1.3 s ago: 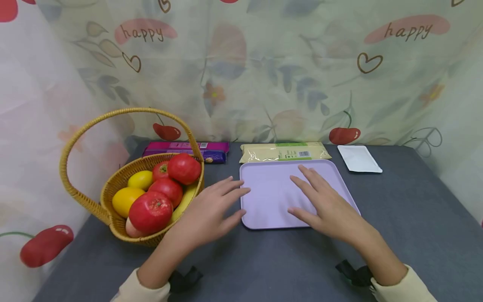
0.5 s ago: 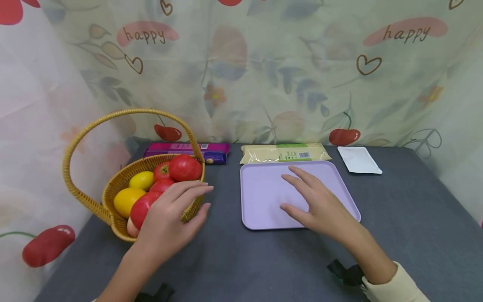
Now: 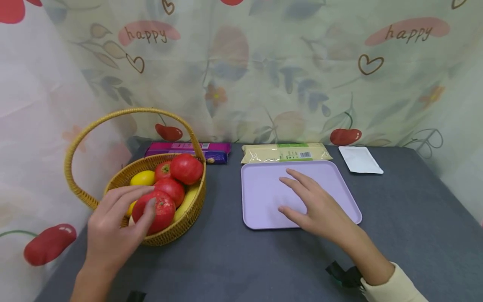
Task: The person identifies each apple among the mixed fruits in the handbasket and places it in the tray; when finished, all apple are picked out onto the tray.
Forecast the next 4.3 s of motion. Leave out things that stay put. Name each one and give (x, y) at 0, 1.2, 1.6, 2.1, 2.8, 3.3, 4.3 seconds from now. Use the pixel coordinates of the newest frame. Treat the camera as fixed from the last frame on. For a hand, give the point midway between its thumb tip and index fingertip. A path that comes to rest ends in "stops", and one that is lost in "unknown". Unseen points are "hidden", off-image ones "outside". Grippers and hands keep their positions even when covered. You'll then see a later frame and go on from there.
red apple: (155, 212) (155, 212) (155, 212) (155, 212) (155, 212) (153, 208) (170, 200)
left hand: (158, 195) (106, 199) (112, 201) stops
right hand: (279, 193) (257, 203) (238, 211) (208, 219) (159, 211) (153, 208) (173, 203)

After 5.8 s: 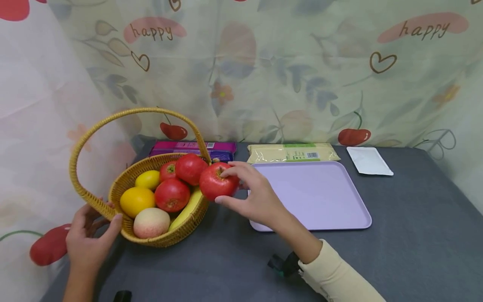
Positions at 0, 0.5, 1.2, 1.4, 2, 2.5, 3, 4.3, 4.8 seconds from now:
red apple: (219, 182) (246, 161) (255, 165) (257, 166) stops
right hand: (220, 187) (245, 165) (252, 167) (254, 167) (257, 167) (242, 164) (204, 168) (184, 175) (187, 171)

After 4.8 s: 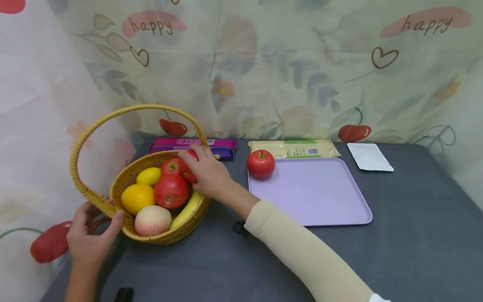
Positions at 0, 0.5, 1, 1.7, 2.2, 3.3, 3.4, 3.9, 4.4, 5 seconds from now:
red apple: (192, 166) (191, 167) (193, 167) (200, 171) (209, 172) (253, 159) (259, 157) (288, 152) (293, 160) (288, 163)
right hand: (188, 168) (187, 168) (189, 168) (197, 170) (207, 172) (250, 157) (256, 155) (284, 149) (290, 156) (289, 160)

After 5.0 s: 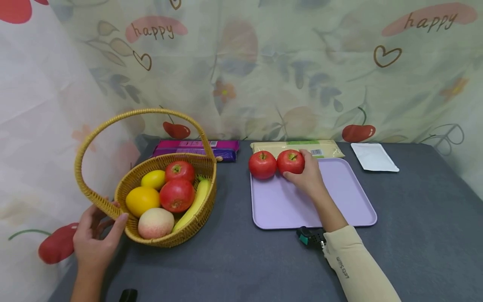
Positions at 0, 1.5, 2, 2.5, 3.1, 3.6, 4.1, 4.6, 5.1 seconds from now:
red apple: (177, 195) (177, 195) (176, 197) (177, 197) (177, 196) (177, 196) (179, 196) (182, 197) (189, 196)
right hand: (291, 161) (185, 179) (176, 182) (177, 187) (178, 190) (178, 193) (180, 194) (182, 192) (192, 192)

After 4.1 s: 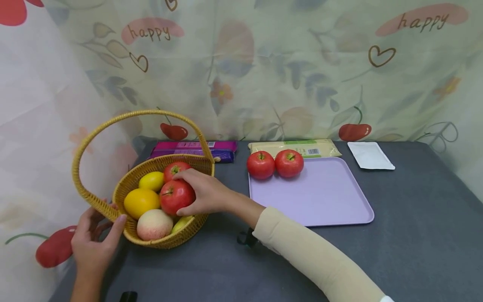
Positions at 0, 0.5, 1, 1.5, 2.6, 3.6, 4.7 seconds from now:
red apple: (177, 197) (180, 197) (187, 196) (204, 197) (249, 173) (303, 153) (321, 165)
right hand: (178, 194) (181, 193) (191, 193) (207, 193) (250, 171) (303, 149) (321, 162)

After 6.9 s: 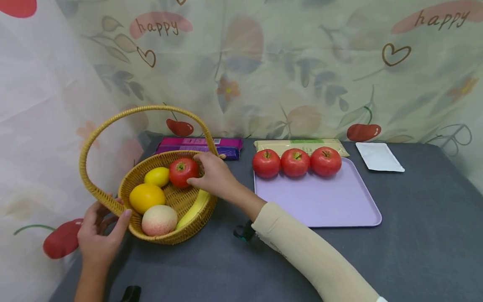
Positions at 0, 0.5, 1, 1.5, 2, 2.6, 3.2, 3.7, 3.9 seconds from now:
right hand: (193, 169) (185, 172) (185, 175) (185, 171) (185, 169) (183, 168) (190, 169) (195, 170) (197, 170)

